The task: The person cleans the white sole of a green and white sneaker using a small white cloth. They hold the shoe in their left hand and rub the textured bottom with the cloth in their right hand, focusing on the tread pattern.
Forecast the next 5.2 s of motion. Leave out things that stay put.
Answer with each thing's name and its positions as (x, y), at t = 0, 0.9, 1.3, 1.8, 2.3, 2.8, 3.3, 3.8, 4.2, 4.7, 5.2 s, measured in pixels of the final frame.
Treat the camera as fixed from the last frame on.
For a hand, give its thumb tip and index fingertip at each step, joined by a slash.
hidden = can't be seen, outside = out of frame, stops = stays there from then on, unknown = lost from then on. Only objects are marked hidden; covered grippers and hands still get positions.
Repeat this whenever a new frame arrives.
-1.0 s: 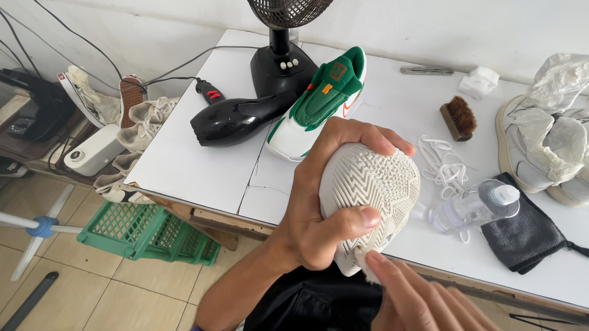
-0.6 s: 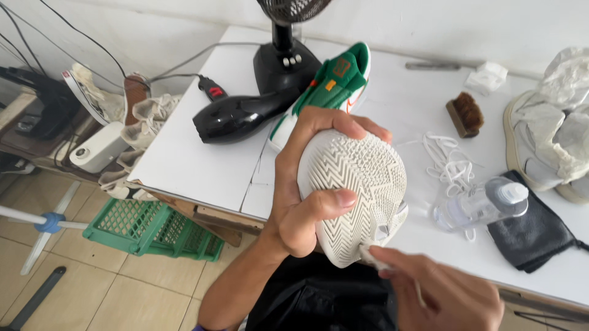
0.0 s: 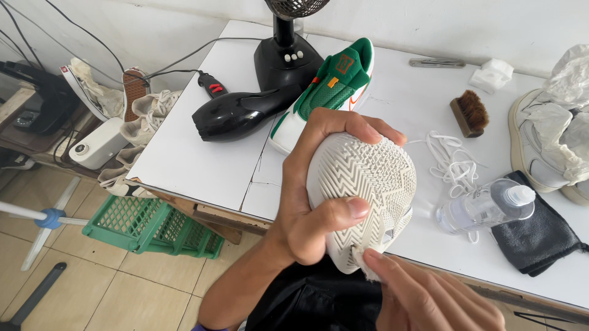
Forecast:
sneaker with white patterned sole: (361, 195) (369, 203) (358, 189) (353, 200) (351, 198) (352, 191) (358, 188) (344, 187) (342, 198) (348, 194) (349, 183)
small white cloth: (364, 263) (372, 269) (357, 263) (372, 260) (349, 268) (392, 248) (360, 264) (352, 269) (367, 269) (351, 276) (361, 270)
left hand: (362, 204)/(376, 140) (366, 212)/(372, 146) (358, 193)/(361, 134) (344, 201)/(347, 137) (344, 198)/(348, 136) (346, 191)/(348, 132) (354, 191)/(355, 129) (339, 184)/(344, 124) (335, 196)/(343, 131) (344, 188)/(351, 127) (345, 176)/(357, 117)
right hand: (413, 272)/(373, 250) (413, 261)/(375, 261) (407, 285)/(369, 257) (390, 258)/(376, 256) (387, 265)/(360, 257) (412, 248)/(394, 244) (398, 255)/(368, 256) (391, 278)/(361, 260) (393, 260)/(378, 259) (395, 274)/(360, 265) (382, 282)/(370, 268)

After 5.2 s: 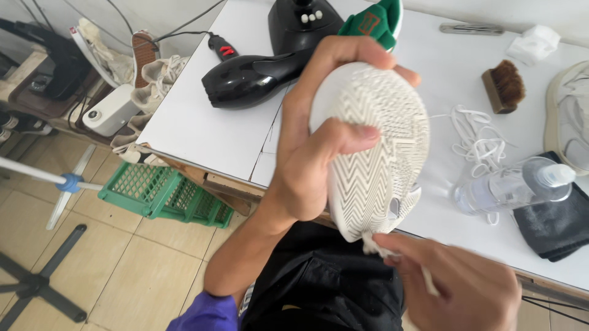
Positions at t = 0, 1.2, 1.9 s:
sneaker with white patterned sole: (371, 147) (386, 152) (384, 158)
left hand: (368, 138)/(385, 71) (385, 136)/(403, 71) (382, 138)/(397, 69)
right hand: (395, 258)/(384, 242) (417, 257)/(386, 246) (417, 249)/(388, 248)

